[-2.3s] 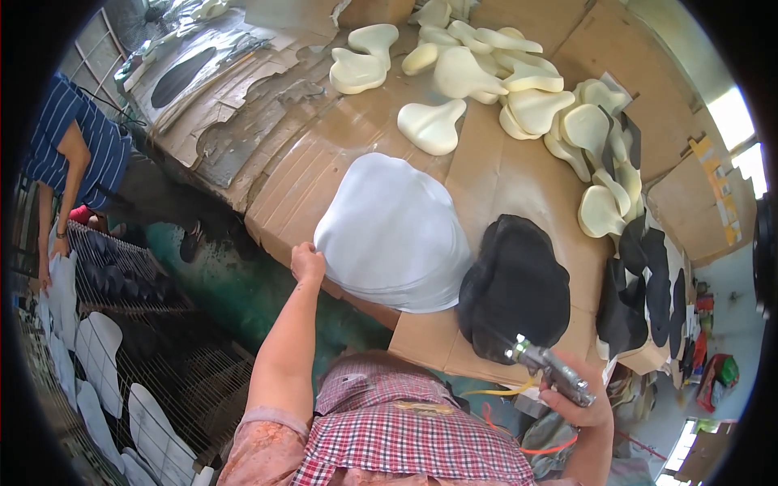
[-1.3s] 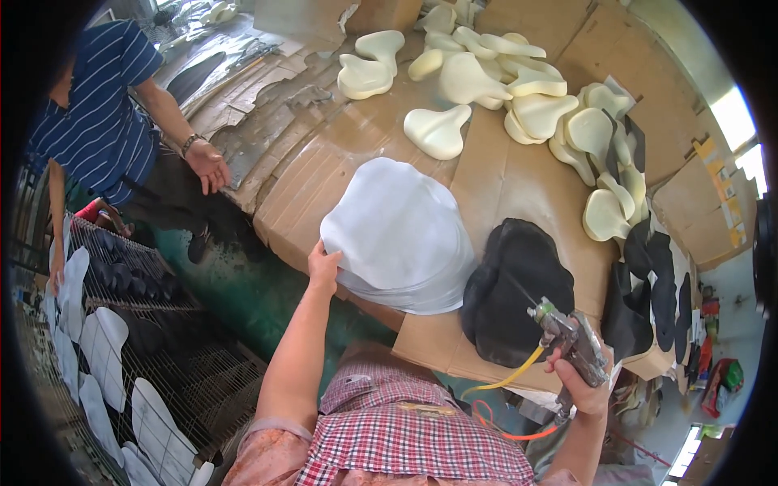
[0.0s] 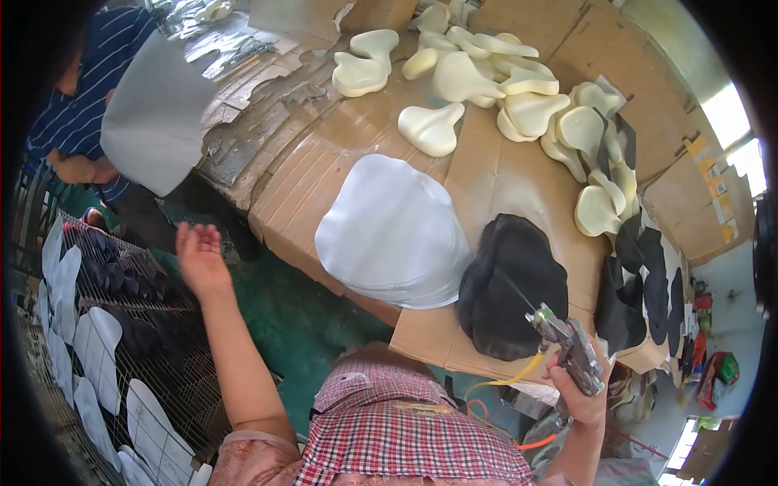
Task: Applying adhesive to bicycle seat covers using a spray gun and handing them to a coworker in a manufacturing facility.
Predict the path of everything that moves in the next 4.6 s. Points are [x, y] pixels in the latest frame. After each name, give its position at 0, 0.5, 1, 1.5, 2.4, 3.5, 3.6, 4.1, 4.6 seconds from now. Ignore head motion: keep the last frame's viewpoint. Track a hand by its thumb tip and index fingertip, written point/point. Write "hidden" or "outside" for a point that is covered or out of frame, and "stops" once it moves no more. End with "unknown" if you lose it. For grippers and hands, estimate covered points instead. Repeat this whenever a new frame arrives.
metal spray gun: [569, 345] [565, 353] [554, 381] [552, 376] [560, 381] [570, 376] [561, 384] [567, 341] [559, 357]
white-backed seat cover: [387, 224] [394, 221] [397, 222] [394, 220] [275, 187] [140, 424] stops
left hand: [192, 233]/[186, 223] [316, 247]/[314, 240] [317, 240]/[319, 236] [324, 242]/[320, 235] [220, 188]/[217, 154] [295, 247]/[290, 240] [305, 252]/[301, 244] [326, 254]/[319, 249] [326, 248]/[316, 242]
right hand: [552, 373]/[565, 329] [557, 377]/[562, 333] [546, 404]/[542, 363] [542, 401]/[543, 361] [550, 410]/[551, 367] [563, 398]/[571, 357] [548, 414]/[550, 372] [555, 367]/[560, 324] [554, 379]/[552, 340]

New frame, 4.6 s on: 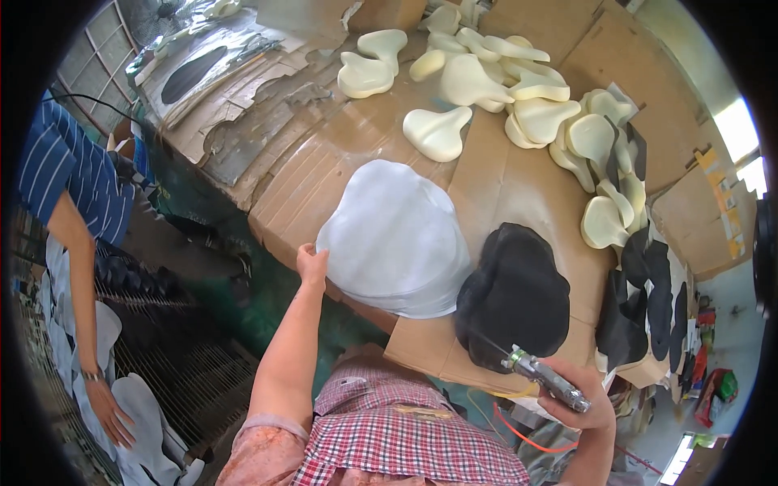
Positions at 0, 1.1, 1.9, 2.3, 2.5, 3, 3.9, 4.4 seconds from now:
metal spray gun: [550, 379] [570, 381] [532, 384] [564, 394] [557, 388] [563, 343] [562, 387] [562, 377]
white-backed seat cover: [390, 231] [355, 226] [197, 182] [80, 218] [80, 218] hidden hidden hidden
left hand: [325, 253]/[316, 246] [299, 210]/[294, 190] [154, 230]/[153, 215] [262, 241]/[259, 233] [327, 268]/[320, 261] [322, 265]/[320, 259] [332, 268]/[326, 257] [339, 255]/[334, 238]
right hand: [543, 401]/[544, 361] [553, 408]/[564, 364] [515, 419]/[525, 372] [547, 414]/[560, 376] [537, 419]/[550, 371] [545, 375]/[556, 327] [549, 410]/[557, 369] [546, 404]/[557, 362]

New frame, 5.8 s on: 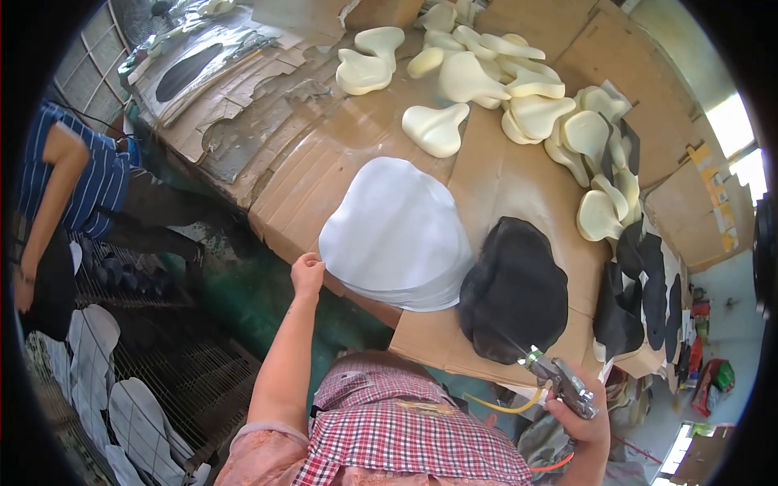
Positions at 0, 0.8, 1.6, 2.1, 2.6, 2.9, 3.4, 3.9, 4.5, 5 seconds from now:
metal spray gun: [563, 382] [552, 379] [572, 346] [560, 387] [541, 389] [574, 354] [567, 367] [556, 382] [576, 374] [582, 384]
white-backed seat cover: [391, 225] [394, 226] [393, 223] [244, 198] [155, 130] [155, 130] hidden hidden hidden hidden
white-backed seat cover: hidden hidden hidden [397, 229] [397, 229] [397, 229] [398, 226] [400, 227] [403, 221] [223, 204]
left hand: [321, 261]/[314, 254] [332, 259]/[328, 260] [351, 243]/[343, 229] [198, 183]/[206, 164] [183, 219]/[188, 204] [304, 247]/[300, 239] [331, 268]/[325, 266] [334, 258]/[331, 256] [345, 238]/[344, 220] [173, 194]/[173, 172]
right hand: [551, 407]/[557, 369] [543, 405]/[546, 364] [554, 374]/[567, 330] [544, 418]/[547, 378] [528, 416]/[532, 374] [557, 380]/[572, 336] [553, 394]/[560, 354] [546, 408]/[550, 369] [561, 397]/[570, 357] [564, 409]/[570, 374]

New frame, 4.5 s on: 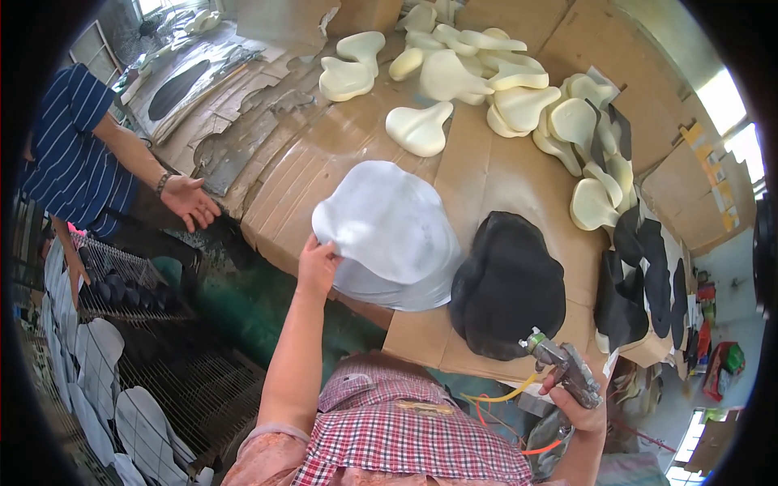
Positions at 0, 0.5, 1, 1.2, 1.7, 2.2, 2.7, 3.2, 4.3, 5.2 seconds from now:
metal spray gun: [568, 368] [574, 379] [542, 364] [572, 365] [567, 352] [558, 349] [557, 361] [564, 357] [551, 362] [536, 386]
white-backed seat cover: [383, 222] [209, 217] [123, 171] [123, 171] hidden hidden hidden hidden hidden hidden
white-backed seat cover: hidden [374, 230] [374, 230] [374, 230] [379, 227] [379, 228] [381, 227] [378, 220] [124, 197] hidden
left hand: [332, 243]/[330, 225] [163, 211]/[162, 190] [177, 235]/[184, 225] [272, 248]/[268, 240] [320, 270]/[314, 265] [321, 269]/[314, 267] [315, 265]/[314, 266] [319, 233]/[322, 226] [165, 237]/[182, 223] [323, 272]/[317, 267]
right hand: [552, 393]/[561, 351] [556, 406]/[560, 368] [525, 395]/[537, 344] [552, 392]/[565, 347] [551, 383]/[561, 334] [546, 381]/[554, 332] [543, 393]/[549, 352] [548, 388]/[552, 343] [532, 395]/[546, 344] [528, 413]/[529, 373]

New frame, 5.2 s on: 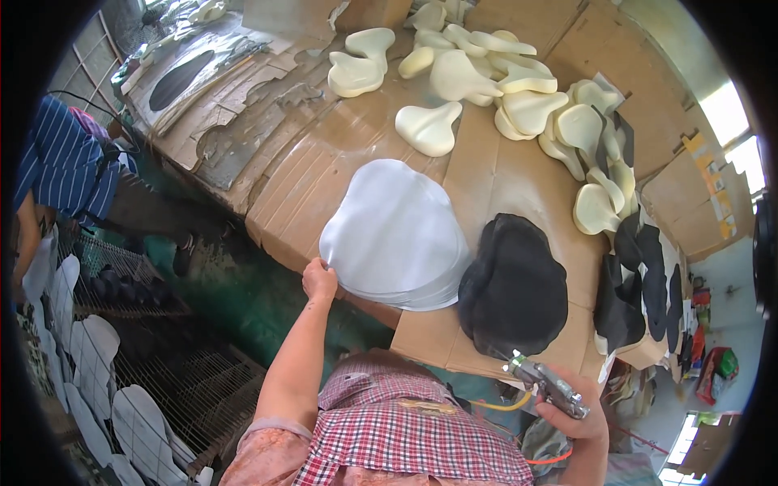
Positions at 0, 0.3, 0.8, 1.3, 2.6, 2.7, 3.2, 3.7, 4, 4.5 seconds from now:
metal spray gun: [548, 385] [555, 363] [572, 358] [572, 379] [559, 381] [559, 369] [564, 344] [561, 359] [555, 380] [554, 365]
white-backed seat cover: [390, 226] [396, 227] [394, 225] [310, 187] [42, 339] hidden hidden hidden hidden hidden
white-backed seat cover: hidden hidden hidden [401, 227] [392, 226] [392, 226] [394, 227] [392, 226] [392, 225] [328, 228]
left hand: [329, 269]/[324, 264] [330, 264]/[329, 262] [342, 261]/[335, 252] [264, 174]/[258, 148] [326, 268]/[319, 261] [329, 266]/[323, 260] [329, 262]/[329, 261] [340, 263]/[334, 252] [342, 264]/[336, 248] [274, 203]/[265, 181]
right hand: [540, 411]/[541, 372] [544, 393]/[551, 348] [556, 384]/[565, 344] [562, 401]/[571, 361] [550, 401]/[555, 368] [544, 399]/[547, 361] [548, 376]/[555, 335] [548, 385]/[558, 344] [546, 407]/[546, 371] [543, 391]/[553, 348]

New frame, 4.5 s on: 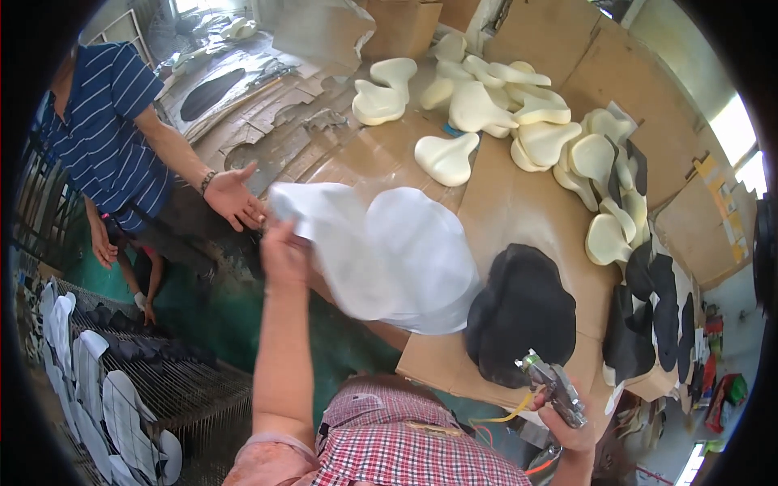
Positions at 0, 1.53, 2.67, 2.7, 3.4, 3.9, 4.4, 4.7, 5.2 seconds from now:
metal spray gun: [556, 388] [546, 405] [577, 388] [578, 391] [568, 407] [547, 427] [589, 403] [577, 386] [581, 359]
white-backed seat cover: [338, 243] [87, 372] hidden hidden hidden hidden hidden hidden hidden
white-backed seat cover: [416, 253] [416, 253] [401, 250] [406, 249] [316, 218] [223, 157] [67, 311] stops
left hand: [290, 220]/[284, 199] [304, 271]/[299, 264] [345, 271]/[340, 266] [344, 270]/[338, 264] [282, 187]/[282, 165] [175, 211]/[176, 197] [301, 275]/[297, 268] [348, 296]/[338, 285] [349, 291]/[341, 287]
right hand: [543, 413]/[555, 370] [532, 433]/[536, 393] [558, 418]/[564, 381] [563, 416]/[569, 380] [559, 431]/[565, 393] [540, 457]/[544, 417] [572, 425]/[582, 392] [555, 424]/[560, 377] [568, 385]/[575, 341]

